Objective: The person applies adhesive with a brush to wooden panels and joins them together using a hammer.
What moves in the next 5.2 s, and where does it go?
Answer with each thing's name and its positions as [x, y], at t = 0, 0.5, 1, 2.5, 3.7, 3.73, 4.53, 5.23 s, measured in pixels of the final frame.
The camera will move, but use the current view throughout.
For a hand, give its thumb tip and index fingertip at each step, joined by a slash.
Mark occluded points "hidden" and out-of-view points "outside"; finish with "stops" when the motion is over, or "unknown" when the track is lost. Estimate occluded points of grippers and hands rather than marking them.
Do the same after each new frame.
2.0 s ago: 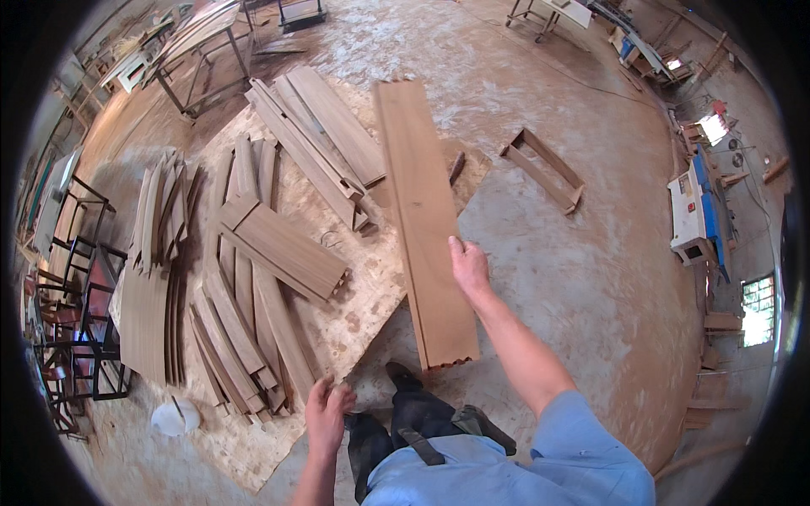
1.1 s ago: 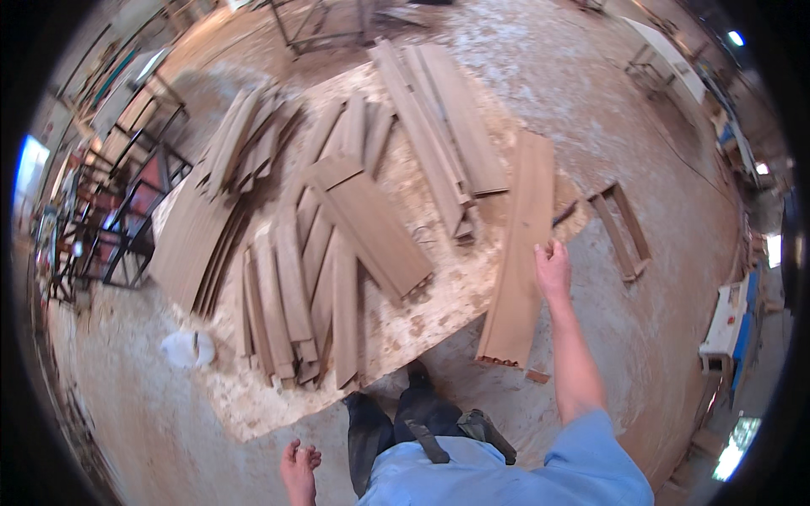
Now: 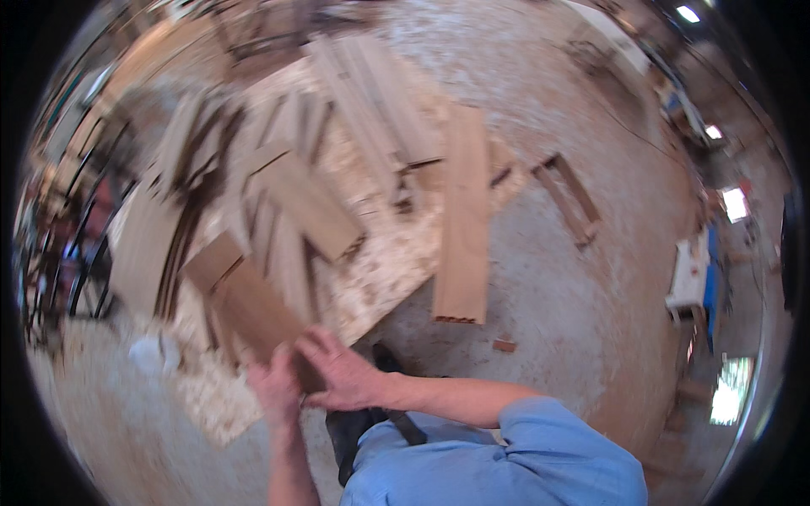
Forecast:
short wooden panel with cross groove: [253, 310] [258, 410] [270, 406] outside outside outside outside outside
chisel: [501, 176] [514, 178] [524, 179] [240, 486] outside outside [235, 502] [241, 496]
left hand: [282, 346]/[268, 327] [267, 439]/[253, 421] [271, 436]/[264, 421] outside outside outside outside outside
right hand: [310, 398]/[302, 340] [500, 183]/[495, 175] [536, 177]/[536, 173] [253, 484]/[246, 478] outside/[249, 502] outside/[249, 502] [240, 502]/[244, 495] [239, 493]/[246, 484]

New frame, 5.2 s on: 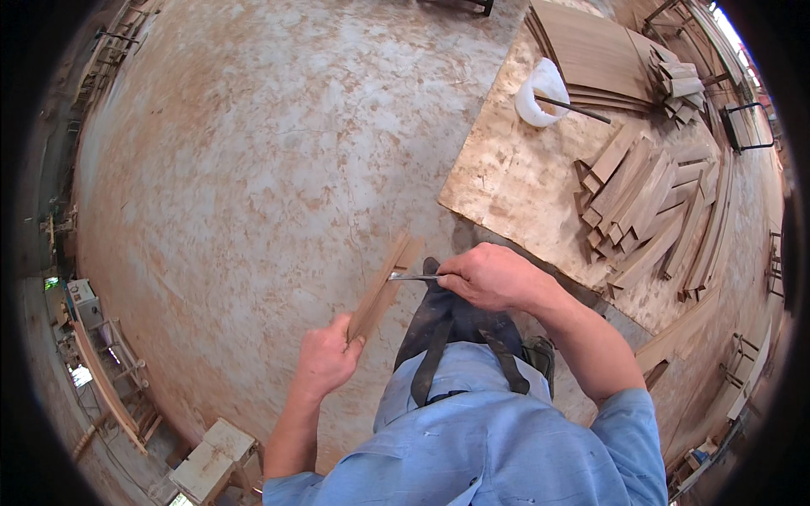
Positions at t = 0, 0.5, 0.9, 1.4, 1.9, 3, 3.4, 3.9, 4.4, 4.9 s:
short wooden panel with cross groove: [378, 295] [435, 238] [468, 229] [424, 184] [395, 175] [412, 181] [408, 184] [394, 179] [410, 186] [373, 162]
chisel: [430, 277] [543, 202] [553, 196] [561, 203] stops
thin dark-handled glue brush: [572, 109] [572, 109] [572, 109] [573, 109] [566, 107] [518, 103] [502, 110] [519, 124] [500, 123] [551, 107]
left hand: [359, 339]/[353, 323] [418, 286]/[410, 266] [444, 276]/[446, 257] [408, 212]/[405, 191] [382, 197]/[385, 177] [392, 201]/[393, 188] [389, 204]/[391, 188] [377, 196]/[379, 184] [395, 209]/[391, 202] [353, 186]/[354, 171]
right hand: [447, 276]/[453, 275] [544, 223]/[545, 206] [548, 232]/[549, 205] [583, 117]/[576, 120] [562, 115]/[563, 112] [547, 114]/[533, 119] [520, 118]/[505, 123] [526, 138]/[516, 140] [498, 144]/[490, 139] [562, 122]/[549, 122]

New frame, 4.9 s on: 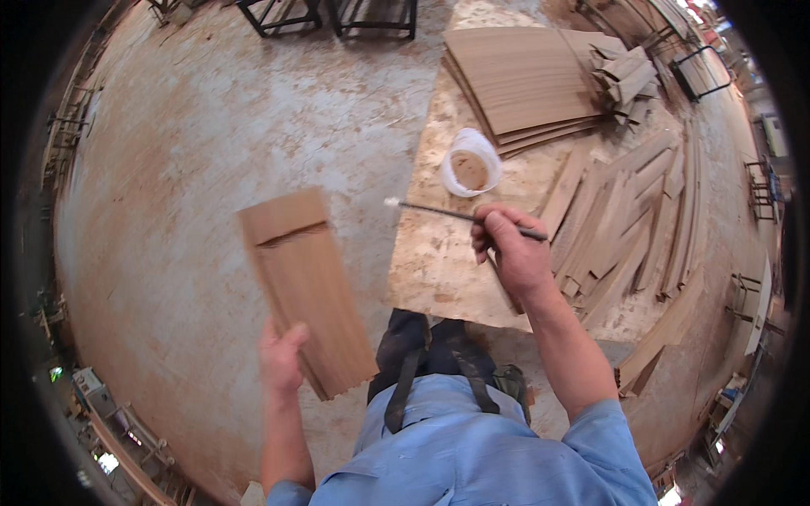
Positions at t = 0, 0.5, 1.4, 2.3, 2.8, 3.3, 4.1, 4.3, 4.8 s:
short wooden panel with cross groove: [309, 293] [263, 267] [249, 261] [256, 270] [263, 263] [259, 264] [260, 260] [264, 258] [269, 255]
thin dark-handled glue brush: [466, 218] [501, 180] [442, 237] [418, 262] [419, 273] [424, 270] [436, 255] [420, 270] [418, 269]
left hand: [297, 326]/[295, 304] [243, 291]/[248, 273] [247, 292]/[247, 269] [250, 297]/[252, 277] [251, 292]/[257, 276] [256, 293]/[255, 275] [256, 288]/[258, 270] [257, 286]/[260, 269] [257, 281]/[263, 266]
right hand: [486, 214]/[473, 214] [503, 175]/[499, 174] [449, 256]/[446, 241] [426, 288]/[418, 268] [427, 296]/[419, 280] [426, 288]/[422, 269] [441, 269]/[434, 255] [429, 285]/[425, 269] [427, 290]/[420, 274]

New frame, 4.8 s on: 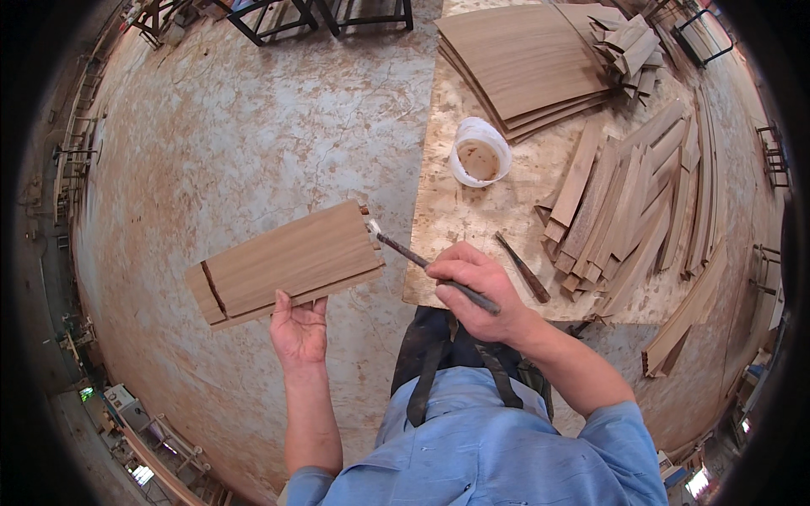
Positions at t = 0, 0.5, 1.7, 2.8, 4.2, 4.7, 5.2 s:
short wooden panel with cross groove: [286, 263] [273, 263] [284, 268] [279, 269] [290, 251] [299, 221] [399, 302]
thin dark-handled glue brush: [433, 268] [438, 272] [435, 288] [435, 290] [511, 160] [522, 156] [522, 156]
left hand: [276, 291]/[281, 274] [272, 291]/[273, 273] [273, 294]/[278, 279] [271, 298]/[275, 280] [273, 279]/[283, 265] [258, 249]/[277, 234] [378, 341]/[382, 308]
right hand: [442, 289]/[434, 273] [441, 288]/[435, 274] [441, 309]/[432, 290] [440, 294]/[427, 285] [518, 154]/[507, 165] [588, 260]/[573, 265] [674, 343]/[676, 347]

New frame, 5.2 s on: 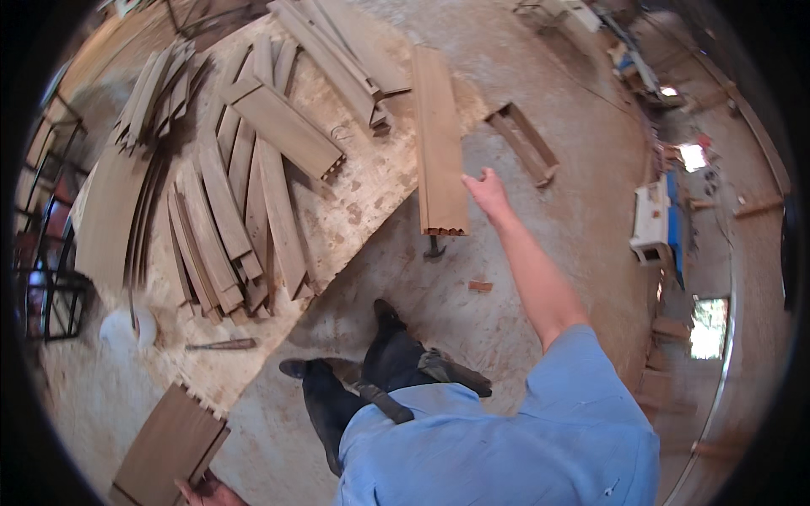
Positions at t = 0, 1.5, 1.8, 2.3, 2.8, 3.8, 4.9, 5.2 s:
short wooden panel with cross groove: [168, 452] [229, 501] [213, 482] [229, 368] [226, 390] [224, 490] [445, 11] [441, 12]
black-handled claw hammer: [434, 244] [434, 244] [434, 244] [434, 244] [428, 224] [520, 283] [565, 188] [561, 177]
left hand: [176, 480]/[170, 461] outside [223, 502]/[214, 492] [206, 438]/[201, 417] [327, 348]/[304, 358] [213, 467]/[181, 478] [412, 5]/[413, 13] [407, 9]/[409, 16]
right hand: [465, 177]/[479, 173] [318, 341]/[314, 333] [387, 332]/[390, 330] [490, 278]/[490, 281] [444, 256]/[441, 255] [506, 265]/[509, 266] [546, 176]/[551, 178] [543, 166]/[548, 167]

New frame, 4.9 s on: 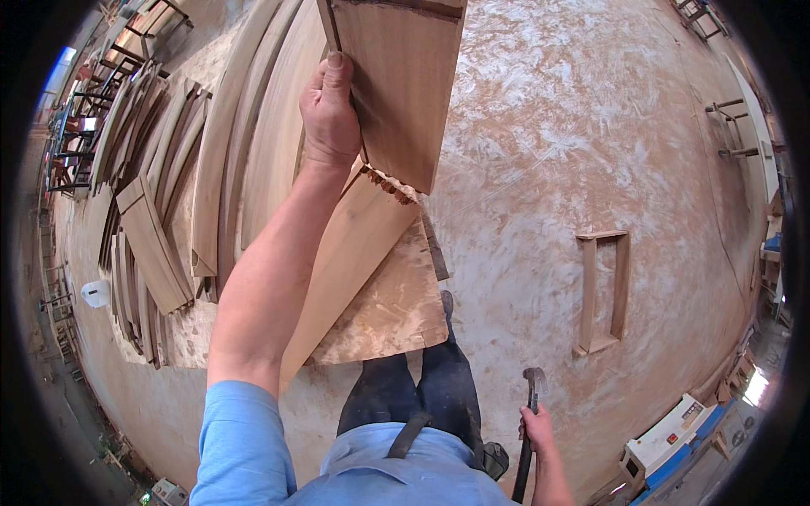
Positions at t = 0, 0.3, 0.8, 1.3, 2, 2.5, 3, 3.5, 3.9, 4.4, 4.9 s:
short wooden panel with cross groove: [399, 82] [379, 88] [373, 85] [383, 89] [392, 97] [395, 108] [374, 138] stops
black-handled claw hammer: [528, 436] [535, 425] [528, 422] [533, 409] [529, 261] [530, 259] [533, 261] [542, 266] [548, 264] [538, 263] [517, 336]
left hand: [333, 53]/[360, 66] [317, 68]/[347, 76] [314, 76]/[343, 87] [315, 95]/[346, 92] [326, 106]/[359, 110] [327, 124]/[361, 111] [371, 283]/[329, 230] [371, 287]/[336, 236] [371, 287]/[335, 236] [373, 285]/[337, 235] [374, 276]/[334, 227]
right hand: [521, 408]/[526, 413] [530, 397]/[534, 402] [521, 394]/[526, 399] [526, 378]/[529, 383] [510, 204]/[500, 213] [472, 188]/[464, 202] [473, 194]/[472, 208] [470, 192]/[461, 200] [480, 199]/[470, 204] [474, 203]/[479, 218] [490, 342]/[496, 319]

